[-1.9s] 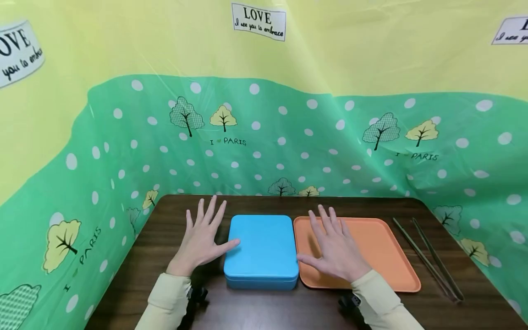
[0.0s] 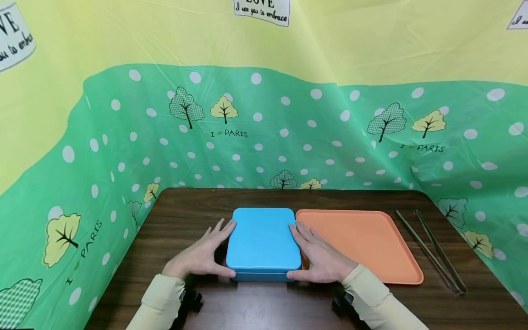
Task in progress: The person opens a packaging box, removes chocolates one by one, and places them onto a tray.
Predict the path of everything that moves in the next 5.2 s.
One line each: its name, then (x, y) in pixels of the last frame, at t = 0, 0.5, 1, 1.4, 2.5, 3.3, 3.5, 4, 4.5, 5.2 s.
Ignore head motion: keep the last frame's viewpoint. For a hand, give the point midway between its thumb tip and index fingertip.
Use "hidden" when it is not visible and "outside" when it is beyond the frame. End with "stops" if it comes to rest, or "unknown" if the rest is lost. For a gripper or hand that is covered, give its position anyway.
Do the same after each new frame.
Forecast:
blue square box lid: (263, 238) (264, 234) (266, 228) (264, 226) (273, 223) (265, 223) (258, 223) (227, 223) (201, 224) (187, 234)
left hand: (243, 247) (242, 244) (242, 237) (239, 221) (247, 215) (243, 218) (235, 217) (205, 216) (181, 217) (166, 229)
right hand: (296, 249) (297, 246) (307, 228) (308, 228) (313, 208) (304, 219) (296, 219) (265, 219) (238, 221) (220, 245)

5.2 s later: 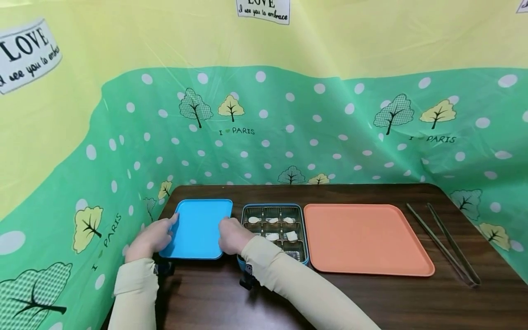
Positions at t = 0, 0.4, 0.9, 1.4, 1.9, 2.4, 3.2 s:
left hand: (179, 224) (183, 228) (185, 229) (184, 231) (185, 231) (218, 215) (252, 233)
right hand: (230, 238) (229, 250) (230, 255) (229, 253) (226, 243) (233, 217) (328, 200)

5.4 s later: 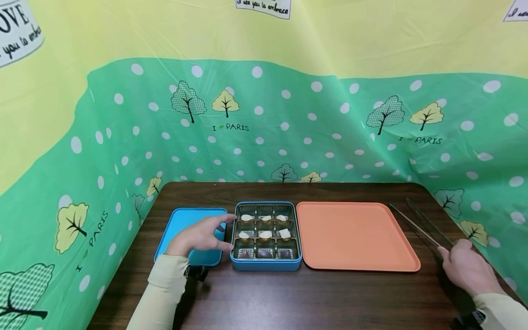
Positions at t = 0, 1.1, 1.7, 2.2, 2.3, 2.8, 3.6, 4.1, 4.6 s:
long metal tongs: hidden (395, 210) (326, 207) (293, 203) (287, 204) (272, 208) (262, 206) (262, 206) (266, 208)

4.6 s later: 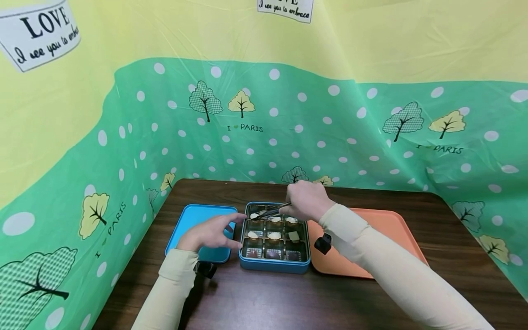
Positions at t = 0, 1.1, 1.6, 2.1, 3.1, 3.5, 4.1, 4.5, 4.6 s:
long metal tongs: (277, 209) (285, 212) (291, 210) (320, 204) (358, 223) (357, 223) (359, 217) (343, 213) (340, 212)
white oval chocolate piece: (254, 215) (255, 215) (259, 211) (282, 199) (321, 219) stops
right hand: (293, 215) (301, 215) (308, 211) (337, 208) (374, 230) (374, 231) (377, 223) (361, 215) (358, 214)

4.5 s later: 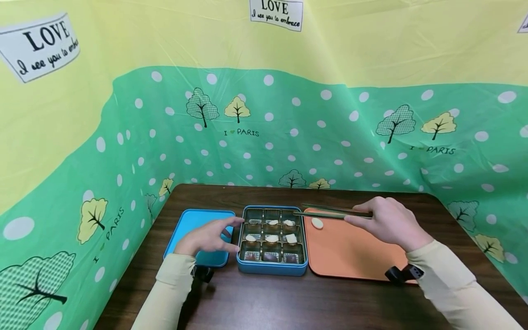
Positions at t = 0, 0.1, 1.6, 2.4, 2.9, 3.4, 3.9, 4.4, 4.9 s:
long metal tongs: (338, 214) (335, 213) (288, 212) (281, 212) (285, 212) (288, 212) stops
right hand: (356, 216) (352, 215) (310, 210) (297, 208) (305, 212) (308, 216) stops

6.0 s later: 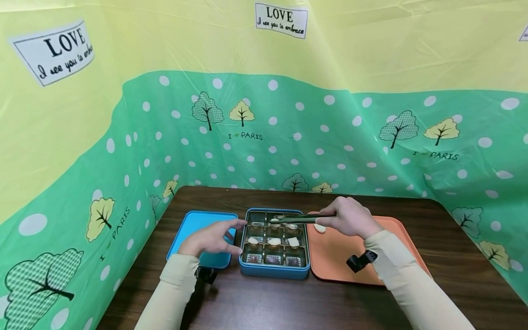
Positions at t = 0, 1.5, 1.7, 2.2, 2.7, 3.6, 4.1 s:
long metal tongs: (307, 218) (370, 223) (373, 228) (373, 229) (374, 227) (340, 219) (326, 219)
small white chocolate piece: (275, 220) (332, 225) (337, 230) stops
right hand: (325, 220) (393, 228) (397, 233) (397, 234) (397, 233) (363, 222) (345, 221)

